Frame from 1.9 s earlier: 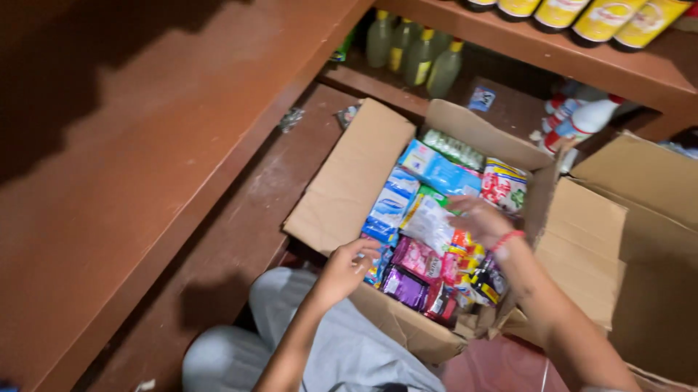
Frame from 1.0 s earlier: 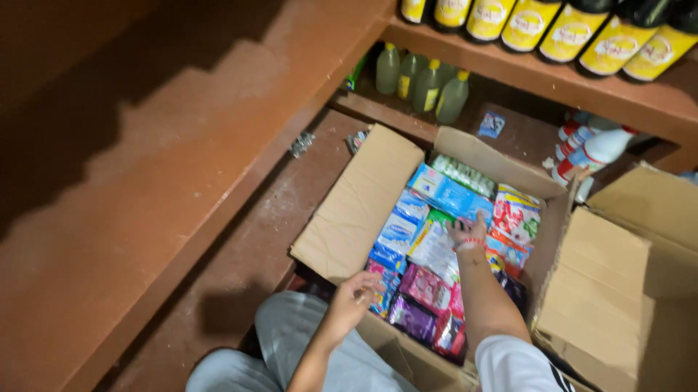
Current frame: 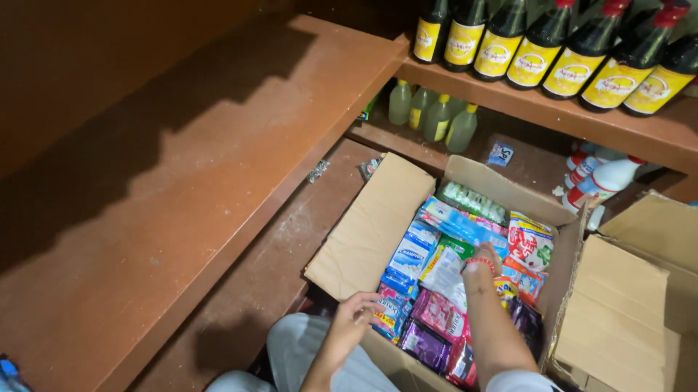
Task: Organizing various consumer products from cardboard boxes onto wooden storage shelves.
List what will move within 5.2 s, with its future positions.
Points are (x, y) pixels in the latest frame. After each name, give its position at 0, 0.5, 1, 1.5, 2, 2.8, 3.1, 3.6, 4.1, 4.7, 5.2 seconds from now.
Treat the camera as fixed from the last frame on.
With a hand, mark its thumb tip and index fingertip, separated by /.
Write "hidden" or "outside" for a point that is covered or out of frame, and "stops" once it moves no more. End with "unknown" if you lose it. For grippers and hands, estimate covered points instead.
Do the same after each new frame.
light blue sachet strip bundle: (462, 226) (462, 236) (469, 248) (344, 327) outside outside outside outside outside stops
white Ariel detergent sachet bundle: (445, 274) (445, 274) (445, 274) (445, 274) (445, 274) (445, 274) (445, 274) (445, 274) (445, 274) (445, 274) (476, 259)
left hand: (372, 310)/(381, 299) (381, 312)/(389, 302) (381, 314)/(387, 301) (351, 386)/(329, 308) outside outside outside outside (3, 355)/outside (385, 239)/(391, 230) (422, 271)/(431, 268)
right hand: (478, 246)/(480, 248) (476, 239)/(467, 242) (493, 249)/(495, 243) (385, 274)/(375, 250) (211, 337)/(199, 310) outside outside outside (12, 287)/outside (398, 238)/(388, 230) (451, 258)/(459, 244)

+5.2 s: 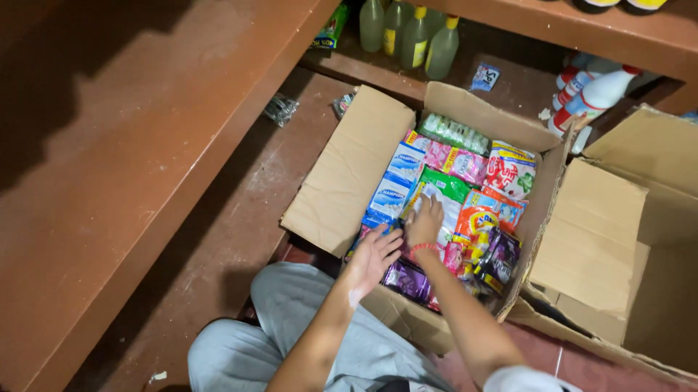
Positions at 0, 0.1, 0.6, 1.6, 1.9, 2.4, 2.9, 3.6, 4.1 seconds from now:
white Ariel detergent sachet bundle: (434, 212) (434, 211) (437, 212) (357, 285) (305, 322) outside hidden hidden outside
left hand: (376, 230)/(388, 225) (378, 234)/(385, 226) (362, 255)/(373, 249) (337, 286)/(334, 261) (277, 363)/(243, 322) outside unknown
right hand: (411, 211)/(420, 195) (411, 226)/(416, 201) (413, 219)/(418, 195) (413, 267)/(387, 245) (355, 284)/(342, 254) outside unknown

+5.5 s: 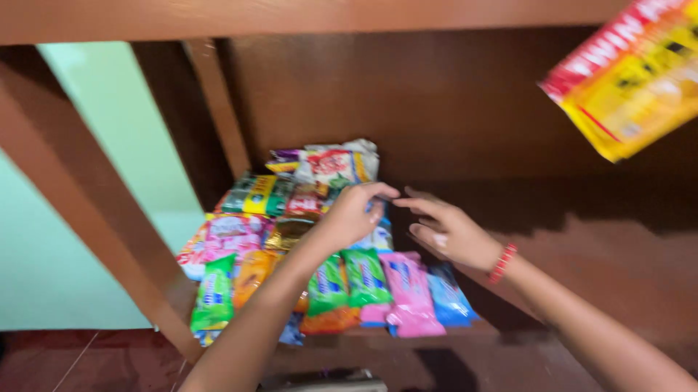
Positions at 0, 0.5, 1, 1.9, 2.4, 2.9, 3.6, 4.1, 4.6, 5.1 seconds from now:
blue and white Champion sachet bundle: hidden outside outside outside outside outside outside outside (470, 355) (327, 221)
left hand: (380, 205)/(392, 192) outside outside outside outside outside outside outside (464, 333)/(393, 250) (323, 179)/(302, 157)
right hand: (413, 232)/(399, 203) outside outside outside outside outside outside outside (484, 373)/(478, 324) (326, 222)/(324, 208)

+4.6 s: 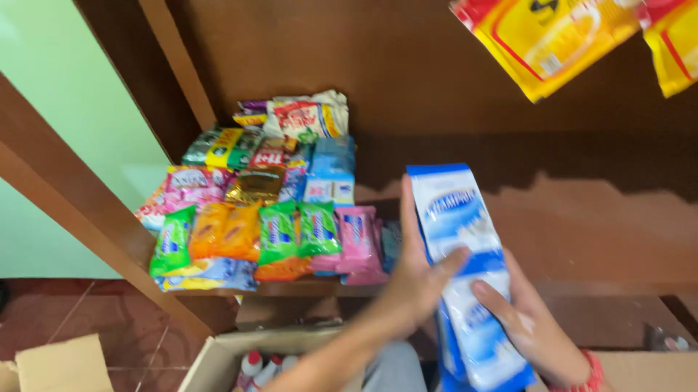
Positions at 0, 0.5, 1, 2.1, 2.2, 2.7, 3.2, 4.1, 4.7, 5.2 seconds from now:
blue and white Champion sachet bundle: (467, 272) (339, 166) (323, 170) (315, 177) stops
left hand: (463, 249)/(404, 183) (334, 126)/(313, 105) (322, 153)/(316, 133) (286, 267)/(310, 223) (287, 267)/(312, 222) (433, 309)/(457, 271) outside outside outside outside/(585, 317)
right hand: (478, 288)/(475, 251) (341, 160)/(339, 149) (331, 178)/(334, 164) (342, 269)/(328, 249) (341, 265)/(329, 245) (459, 285)/(456, 263) outside outside outside outside

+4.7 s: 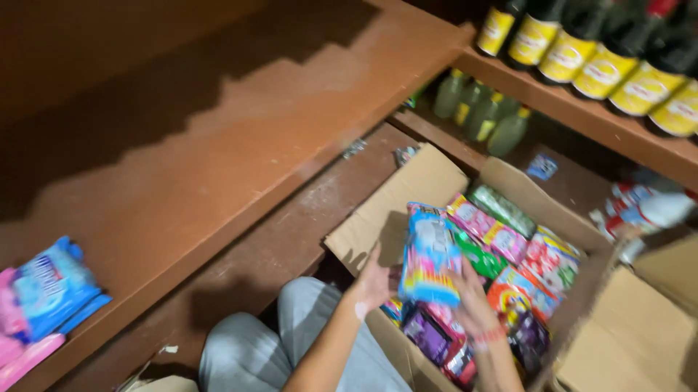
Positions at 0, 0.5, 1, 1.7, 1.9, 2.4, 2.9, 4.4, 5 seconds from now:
long blue Downy sachet bundle: (431, 255) (346, 284) outside outside outside outside outside outside outside
short blue and pink Downy sachet bundle: (393, 310) hidden hidden hidden hidden hidden hidden hidden (397, 334)
left hand: (378, 243)/(408, 259) (310, 267)/(273, 216) outside outside outside outside outside outside (391, 315)/(398, 306)
right hand: (446, 268)/(446, 247) (380, 322)/(392, 279) outside/(17, 315) outside outside outside outside outside (418, 334)/(415, 323)

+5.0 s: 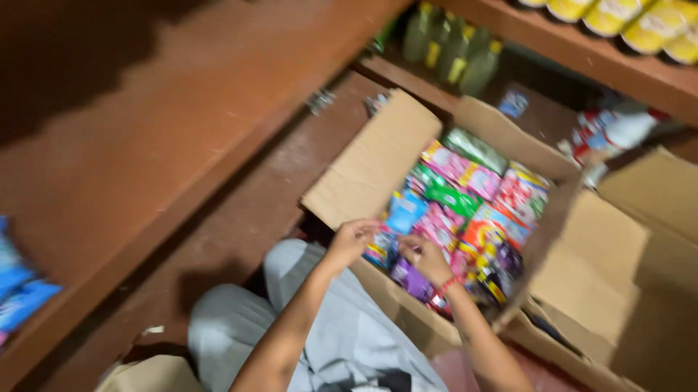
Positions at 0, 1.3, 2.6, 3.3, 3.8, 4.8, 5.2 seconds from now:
short blue and pink Downy sachet bundle: (381, 246) (376, 247) (349, 258) (340, 270) outside outside outside
small light blue sachet bundle: (406, 211) (406, 211) (408, 210) (389, 253) (292, 239) outside outside
left hand: (373, 236)/(379, 227) (378, 238)/(379, 234) (342, 245)/(347, 240) (324, 258)/(337, 246) outside/(163, 358) unknown
right hand: (400, 252)/(397, 243) (408, 228)/(395, 231) (389, 207)/(404, 220) (399, 274)/(378, 241) (292, 277)/(274, 232) outside outside

